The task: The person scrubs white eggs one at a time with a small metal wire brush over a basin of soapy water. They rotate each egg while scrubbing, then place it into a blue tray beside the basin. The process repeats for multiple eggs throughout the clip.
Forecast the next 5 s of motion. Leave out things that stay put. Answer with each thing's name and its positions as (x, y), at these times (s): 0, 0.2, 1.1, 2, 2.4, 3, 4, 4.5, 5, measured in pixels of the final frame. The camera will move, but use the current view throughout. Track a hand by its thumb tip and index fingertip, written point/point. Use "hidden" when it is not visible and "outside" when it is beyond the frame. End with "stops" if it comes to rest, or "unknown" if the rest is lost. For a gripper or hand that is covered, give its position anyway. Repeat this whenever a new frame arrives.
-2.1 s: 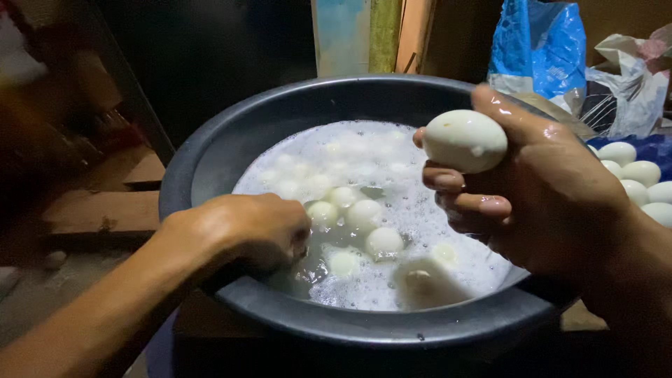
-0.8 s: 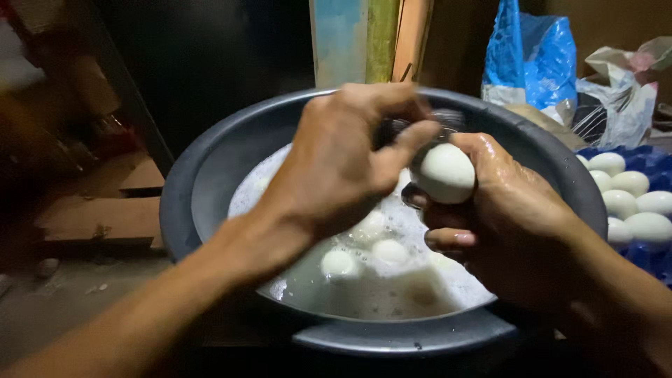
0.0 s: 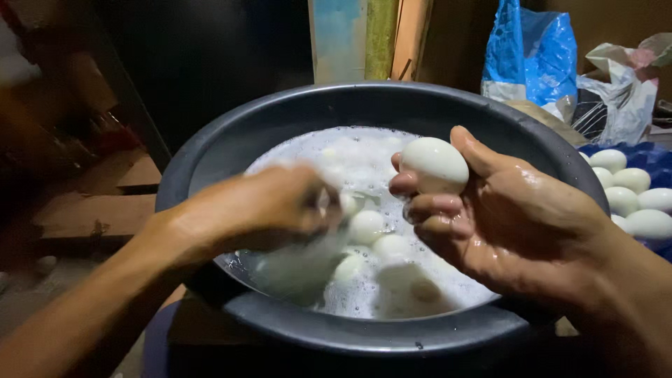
metal wire scrubber: (320, 202) (419, 125) (413, 137) (450, 167) (455, 176) (442, 185) (466, 166) (411, 129) (466, 162)
white egg: (434, 166) (435, 173) (439, 175) (451, 189) (457, 195) hidden hidden (439, 177) (420, 175)
left hand: (332, 228)/(345, 222) (402, 162)/(405, 154) (454, 139)/(455, 131) (470, 173)/(472, 156) (486, 169)/(482, 155) (489, 173)/(490, 174) (476, 150)/(471, 146) (431, 127)/(428, 133) (459, 170)/(447, 171)
right hand: (460, 126)/(401, 163) (456, 135)/(420, 164) (449, 140)/(406, 168) (453, 145)/(447, 169) (459, 149)/(441, 171) (440, 150)/(439, 176) (459, 153)/(442, 162) (436, 148)/(411, 164) (446, 151)/(428, 183)

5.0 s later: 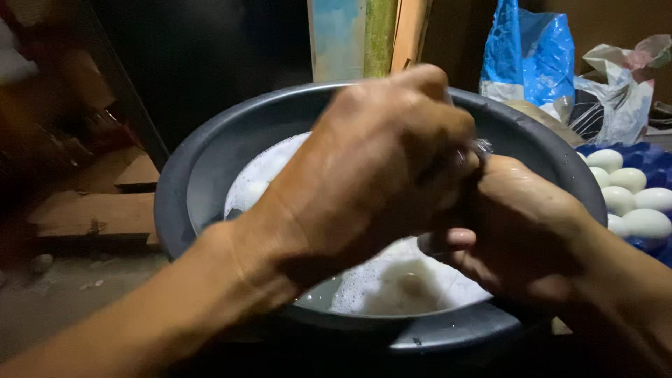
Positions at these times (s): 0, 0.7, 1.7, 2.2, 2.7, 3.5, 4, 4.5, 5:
metal wire scrubber: (462, 158) (312, 163) (354, 141) (290, 231) (370, 131) (376, 141) (317, 222) (394, 140) (413, 173)
white egg: (417, 172) (393, 169) (402, 172) (425, 163) (416, 164) (405, 178) (440, 160) (428, 179) (442, 183)
left hand: (455, 166)/(443, 167) (337, 168)/(342, 165) (376, 142)/(384, 141) (295, 247)/(287, 242) (356, 152)/(368, 143) (406, 154)/(405, 147) (331, 219)/(326, 223) (401, 144)/(412, 142) (409, 175)/(430, 148)
right hand: (443, 148)/(425, 181) (400, 184)/(397, 162) (407, 183)/(391, 171) (393, 190)/(407, 160) (393, 173)/(386, 150) (401, 211)/(410, 178) (397, 182)/(408, 177) (401, 217)/(405, 201) (396, 206)/(416, 212)

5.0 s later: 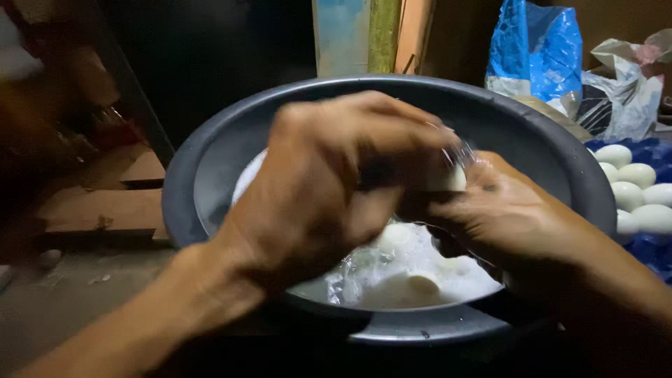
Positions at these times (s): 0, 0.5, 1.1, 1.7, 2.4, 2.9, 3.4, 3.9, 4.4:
metal wire scrubber: (420, 165) (293, 254) (376, 139) (447, 179) (308, 144) (305, 163) (302, 153) (302, 156) (460, 161)
white egg: (447, 176) (422, 158) (408, 177) (405, 174) (402, 171) hidden hidden hidden hidden
white egg: (369, 210) (369, 210) (369, 210) (369, 210) (369, 210) (369, 210) (369, 210) (362, 208) (383, 193)
left hand: (416, 167)/(437, 140) (307, 256)/(303, 248) (421, 135)/(428, 129) (406, 201)/(409, 193) (331, 144)/(335, 141) (315, 166)/(318, 159) (314, 159)/(315, 156) (308, 166)/(310, 161) (444, 130)/(484, 116)
right hand: (402, 200)/(422, 206) (392, 172)/(398, 164) (398, 208)/(390, 167) (393, 209)/(391, 173) (389, 212)/(383, 177) (543, 140)/(557, 116) (513, 110)/(529, 74) (376, 227)/(364, 210) (422, 197)/(414, 167)

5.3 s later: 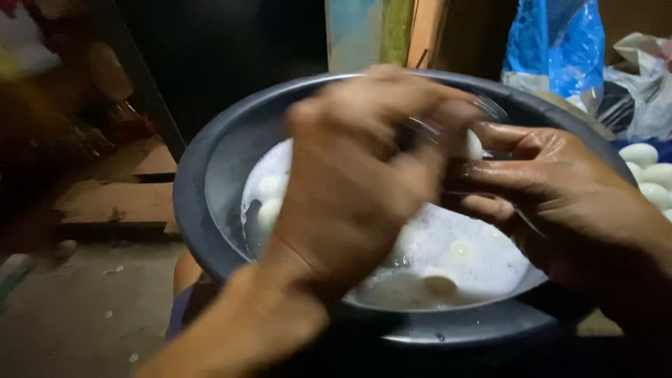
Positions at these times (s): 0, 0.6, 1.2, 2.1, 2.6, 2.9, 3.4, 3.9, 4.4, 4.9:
metal wire scrubber: (441, 124) (317, 246) (397, 124) (407, 120) (298, 241) (345, 145) (420, 125) (496, 167) (304, 263) (497, 163)
white egg: (465, 147) (436, 154) (438, 156) (441, 153) (439, 147) (438, 144) (447, 158) (439, 160) (432, 161) hidden
left hand: (476, 102)/(479, 99) (327, 254)/(327, 247) (416, 133)/(421, 129) (428, 129)/(440, 125) (304, 243)/(292, 241) (353, 159)/(350, 159) (421, 138)/(433, 125) (467, 163)/(495, 154) (319, 251)/(307, 245) (502, 142)/(502, 147)
right hand: (454, 163)/(438, 157) (432, 178)/(424, 153) (435, 183)/(429, 154) (443, 183)/(435, 153) (442, 152)/(434, 135) (437, 171)/(433, 150) (428, 185)/(427, 165) (437, 195)/(443, 182) (427, 189)/(421, 148) (444, 206)/(449, 193)

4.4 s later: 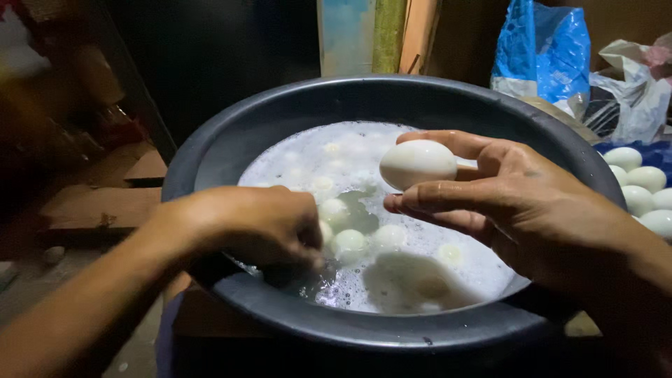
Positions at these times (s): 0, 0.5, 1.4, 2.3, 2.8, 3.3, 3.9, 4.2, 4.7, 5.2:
metal wire scrubber: (294, 268) (479, 169) (446, 157) (288, 241) (364, 134) (410, 137) (405, 151) (291, 243) (330, 173) (380, 115)
white egg: (418, 166) hidden hidden (435, 143) (423, 152) (440, 166) (430, 179) (424, 149) (425, 144) (429, 148)
left hand: (309, 256)/(297, 250) (482, 149)/(483, 154) (422, 174)/(441, 169) (281, 254)/(291, 232) (363, 140)/(363, 136) (441, 129)/(445, 123) (427, 162)/(428, 155) (299, 252)/(290, 236) (339, 179)/(344, 172) (394, 118)/(396, 125)
right hand: (413, 193)/(409, 153) (432, 210)/(437, 198) (411, 206)/(409, 191) (429, 161)/(431, 126) (425, 174)/(418, 159) (424, 186)/(417, 161) (424, 207)/(427, 186) (421, 166)/(406, 137) (426, 170)/(418, 146) (437, 172)/(426, 157)

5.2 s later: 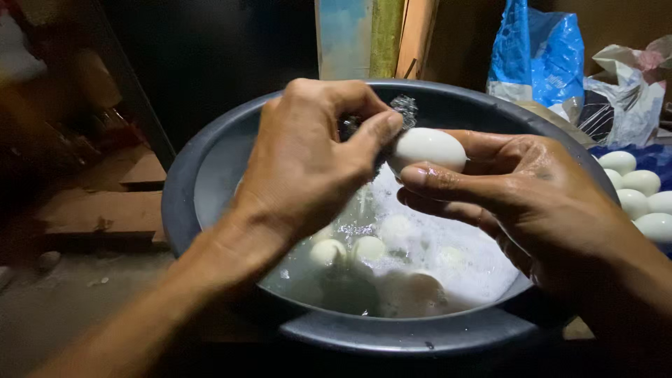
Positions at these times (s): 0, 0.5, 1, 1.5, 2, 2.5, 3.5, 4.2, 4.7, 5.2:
metal wire scrubber: (380, 122) (484, 164) (398, 145) (303, 253) (430, 128) (388, 136) (332, 203) (403, 113) (322, 210) (348, 166)
white egg: (427, 153) (425, 166) (423, 178) (427, 148) (438, 163) (419, 167) (443, 150) (441, 154) (431, 162) (444, 153)
left hand: (393, 125)/(396, 131) (451, 164)/(455, 167) (421, 155)/(415, 147) (333, 256)/(332, 246) (434, 129)/(437, 121) (426, 135)/(436, 124) (344, 205)/(359, 196) (427, 101)/(435, 95) (336, 220)/(322, 222) (355, 169)/(353, 169)
right hand: (436, 177)/(425, 163) (438, 201)/(445, 186) (422, 208)/(430, 187) (433, 168)/(420, 151) (432, 194)/(424, 167) (426, 201)/(422, 177) (445, 169)/(438, 131) (457, 155)/(425, 138) (459, 138)/(423, 163) (421, 182)/(439, 183)

